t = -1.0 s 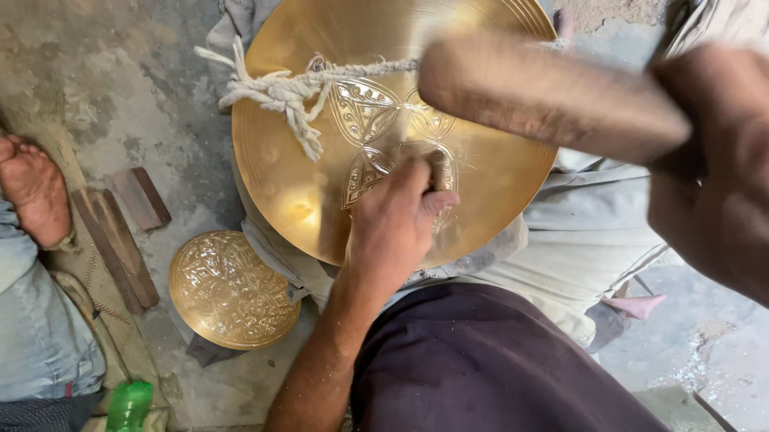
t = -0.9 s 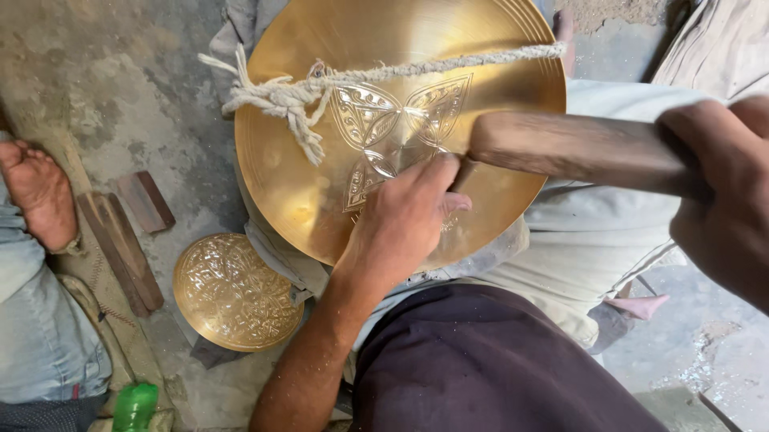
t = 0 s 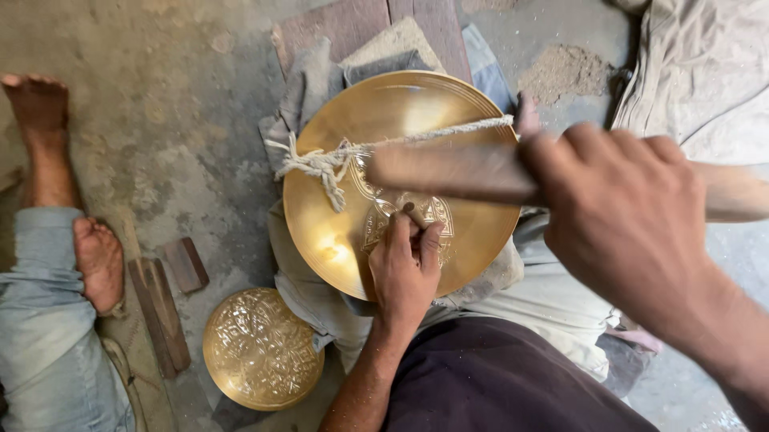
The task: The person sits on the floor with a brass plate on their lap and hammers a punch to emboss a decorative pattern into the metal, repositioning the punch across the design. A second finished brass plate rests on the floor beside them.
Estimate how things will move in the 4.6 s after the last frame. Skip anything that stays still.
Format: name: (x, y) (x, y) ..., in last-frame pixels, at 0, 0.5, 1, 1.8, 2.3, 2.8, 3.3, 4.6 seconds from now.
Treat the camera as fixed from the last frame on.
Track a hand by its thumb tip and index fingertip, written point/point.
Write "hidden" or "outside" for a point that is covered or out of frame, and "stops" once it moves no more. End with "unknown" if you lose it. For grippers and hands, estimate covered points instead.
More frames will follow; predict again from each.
wooden mallet stick: (565, 180) (616, 302) (612, 303) (545, 213) (531, 166) (524, 164) (580, 184) (544, 162)
small metal punch: (415, 216) (282, 351) (359, 303) (391, 246) (392, 253) (397, 248) (446, 205) (402, 217)
left hand: (440, 225)/(422, 228) (299, 344)/(286, 336) (379, 307)/(365, 295) (411, 233)/(398, 229) (408, 234)/(399, 235) (415, 229)/(407, 228) (454, 216)/(444, 201) (429, 218)/(410, 218)
right hand: (564, 182)/(553, 166) (587, 297)/(612, 283) (585, 306)/(613, 286) (532, 221)/(528, 177) (456, 185)/(454, 165) (467, 167)/(475, 160) (596, 196)/(581, 161) (575, 183)/(547, 135)

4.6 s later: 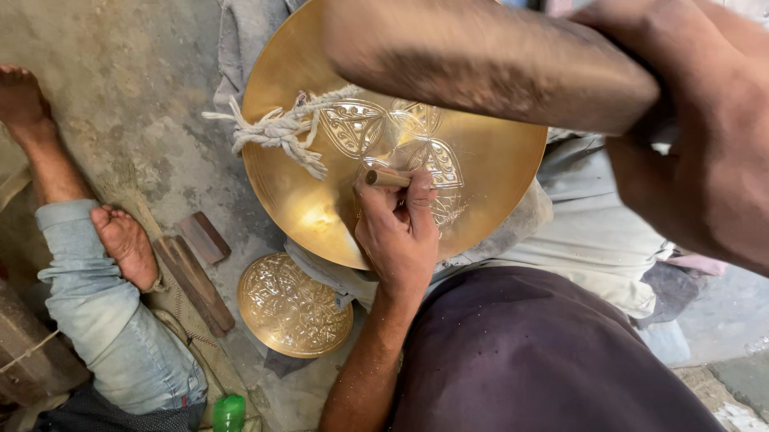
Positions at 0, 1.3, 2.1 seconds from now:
wooden mallet stick: (577, 82) (618, 239) (645, 155)
small metal punch: (392, 179) (520, 183) (487, 150)
left hand: (425, 176)/(403, 177) (502, 182)/(527, 171) (475, 169)/(485, 142)
right hand: (628, 107)/(580, 36) (615, 246)/(639, 208) (661, 184)/(648, 132)

